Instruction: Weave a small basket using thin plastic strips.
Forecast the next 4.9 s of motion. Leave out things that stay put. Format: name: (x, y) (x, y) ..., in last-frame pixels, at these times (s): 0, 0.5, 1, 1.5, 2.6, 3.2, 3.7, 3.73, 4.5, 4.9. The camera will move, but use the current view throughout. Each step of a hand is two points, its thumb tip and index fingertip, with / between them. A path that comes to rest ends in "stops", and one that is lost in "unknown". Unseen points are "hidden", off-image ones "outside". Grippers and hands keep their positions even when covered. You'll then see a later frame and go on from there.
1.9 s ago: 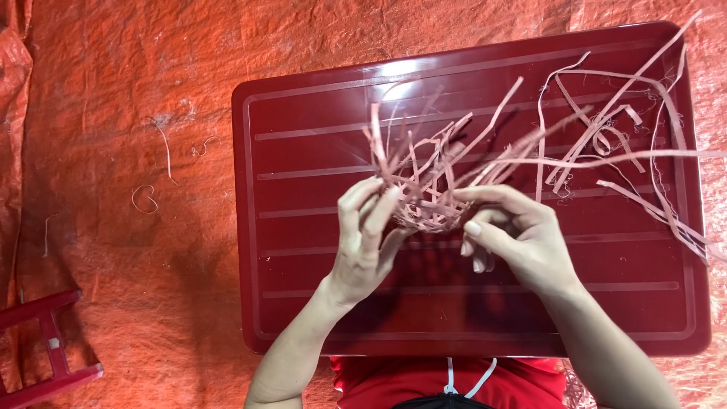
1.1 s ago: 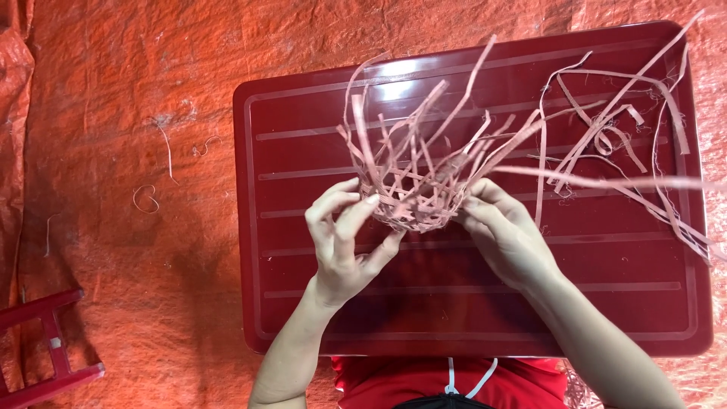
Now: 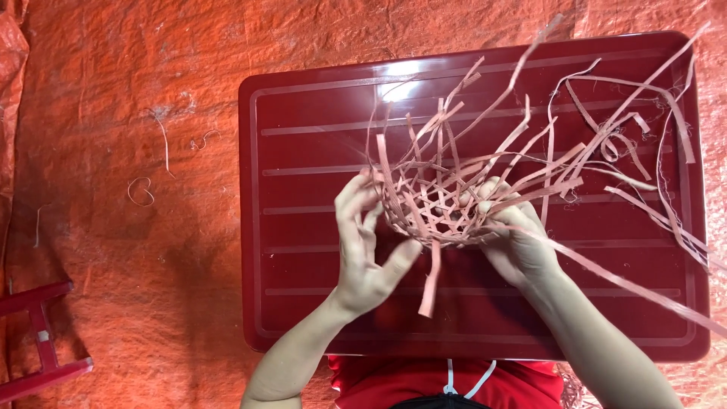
pink woven plastic strip basket: (437, 206) (444, 212) (440, 215) (436, 207) (428, 213) (422, 211) (426, 210) (427, 210) (433, 211) (434, 214)
left hand: (422, 242)/(376, 185) (431, 249)/(448, 254) (426, 248)/(440, 260) (414, 241)/(430, 243) (429, 248)/(430, 249) (427, 241)/(425, 243) (425, 233)/(429, 231) (424, 233)/(430, 231) (429, 235)/(437, 232) (431, 237)/(440, 235)
right hand: (473, 209)/(484, 198) (489, 206)/(490, 192) (500, 221)/(494, 204) (465, 243)/(480, 217) (454, 247)/(450, 245) (444, 237)/(441, 233) (452, 229)/(446, 224) (453, 229)/(447, 225) (460, 244)/(459, 245) (454, 243)/(456, 240)

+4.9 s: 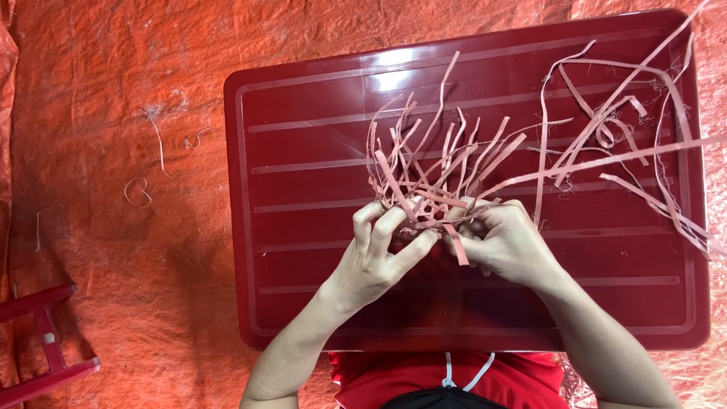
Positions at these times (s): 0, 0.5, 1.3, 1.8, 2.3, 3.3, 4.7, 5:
pink woven plastic strip basket: (426, 210) (428, 209) (406, 201) (410, 209) (412, 209) (403, 216) (401, 209) (395, 204)
left hand: (422, 234)/(431, 233) (419, 235)/(430, 232) (403, 225)/(402, 218) (406, 237)/(408, 230) (413, 233)/(418, 229) (327, 239)/(329, 158) (400, 248)/(361, 165) (401, 242)/(349, 167)
right hand: (448, 239)/(449, 236) (440, 237)/(445, 240) (477, 211)/(487, 192) (439, 229)/(439, 162) (431, 229)/(442, 162) (432, 256)/(453, 167) (432, 250)/(431, 238) (439, 257)/(450, 227)

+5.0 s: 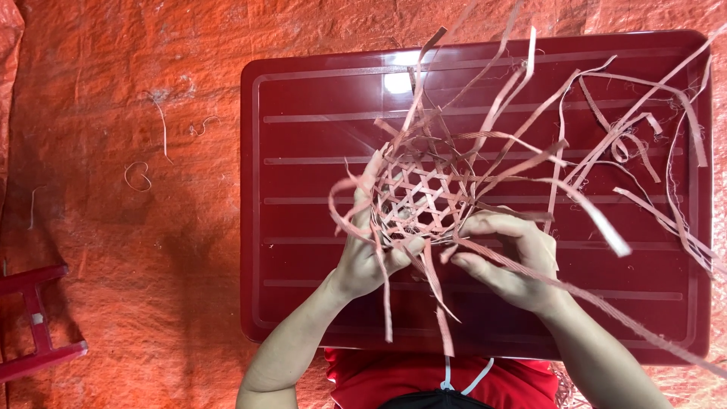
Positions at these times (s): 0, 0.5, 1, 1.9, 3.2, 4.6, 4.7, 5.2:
pink woven plastic strip basket: (421, 200) (427, 222) (428, 263) (422, 251) (450, 287) (445, 300) stops
left hand: (425, 238)/(378, 160) (391, 298)/(356, 168) (384, 305)/(376, 231) (386, 226)/(409, 181) (379, 280)/(431, 209) (417, 248)/(459, 238) (418, 247)/(463, 240) (419, 250)/(465, 245)
right hand: (462, 255)/(475, 226) (486, 268)/(490, 262) (510, 289)/(505, 269) (503, 257)/(509, 255) (514, 260)/(513, 252) (493, 263)/(496, 260) (496, 263)/(498, 260) (500, 256)/(495, 257)

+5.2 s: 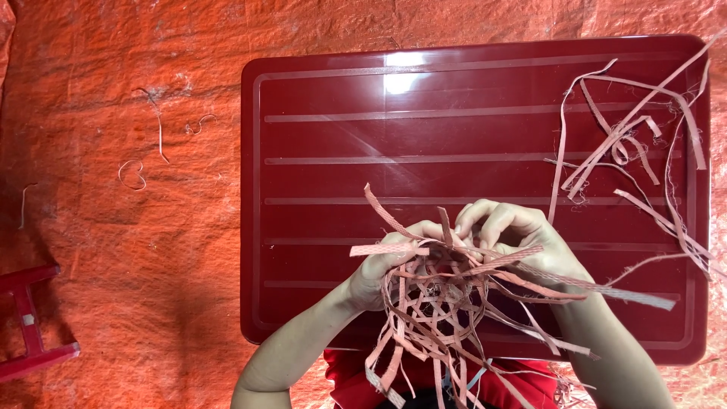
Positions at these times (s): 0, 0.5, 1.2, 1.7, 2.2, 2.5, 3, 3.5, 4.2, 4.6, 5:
pink woven plastic strip basket: (435, 299) (436, 303) (434, 299) (439, 309) (413, 276) (407, 273) (422, 278) (418, 274) (430, 263) (434, 269) (439, 276)
left hand: (412, 247)/(457, 242) (405, 254)/(466, 251) (421, 252)/(464, 244) (428, 255)/(483, 264) (385, 224)/(430, 216) (373, 222)/(420, 212) (400, 238)/(444, 227) (381, 222)/(435, 204) (399, 205)/(447, 202) (405, 217)/(449, 212) (409, 226)/(446, 222)
right hand: (491, 253)/(487, 254) (485, 254)/(487, 252) (479, 260)/(479, 255) (498, 266)/(489, 272) (468, 226)/(467, 210) (473, 230)/(462, 228) (457, 251)/(455, 237) (465, 245)/(464, 232) (481, 231)/(479, 226) (482, 229)/(480, 223) (475, 237)/(474, 231)

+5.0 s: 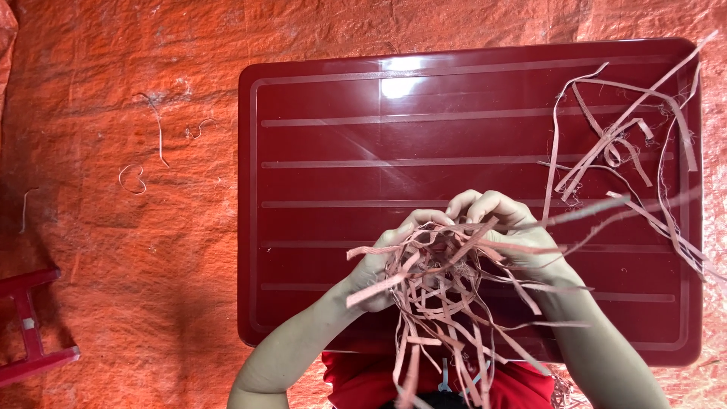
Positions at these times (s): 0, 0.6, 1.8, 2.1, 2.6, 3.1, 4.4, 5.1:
pink woven plastic strip basket: (437, 275) (436, 280) (436, 283) (436, 286) (438, 289) stops
left hand: (408, 226)/(445, 222) (408, 239)/(449, 235) (412, 232)/(449, 232) (415, 238)/(452, 238) (418, 238)/(456, 240) (416, 242)/(459, 236) (406, 227)/(453, 236) (408, 239)/(448, 241)
right hand: (473, 237)/(473, 230) (475, 234)/(475, 233) (478, 229)/(481, 227) (476, 233)/(479, 232) (474, 235)/(477, 235) (477, 233)/(479, 233) (483, 241)/(482, 242) (485, 238)/(486, 238)

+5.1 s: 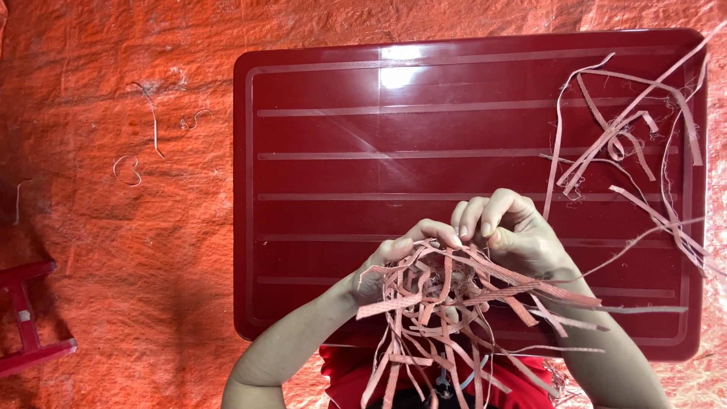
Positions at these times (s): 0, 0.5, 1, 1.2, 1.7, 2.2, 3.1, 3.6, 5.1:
pink woven plastic strip basket: (437, 292) (432, 299) (432, 304) (432, 303) (434, 271) (436, 254) (424, 257) stops
left hand: (408, 235)/(449, 237) (415, 240)/(453, 246) (420, 247)/(458, 255) (419, 249)/(460, 257) (386, 224)/(452, 195) (369, 229)/(438, 196) (381, 222)/(437, 204) (394, 212)/(435, 200) (375, 243)/(423, 181)
right hand: (487, 235)/(489, 235) (483, 250)/(482, 247) (481, 256)/(481, 253) (479, 255)/(480, 253) (494, 220)/(496, 222) (494, 224)/(496, 218) (482, 237)/(480, 234) (475, 239)/(474, 238) (481, 230)/(477, 229)

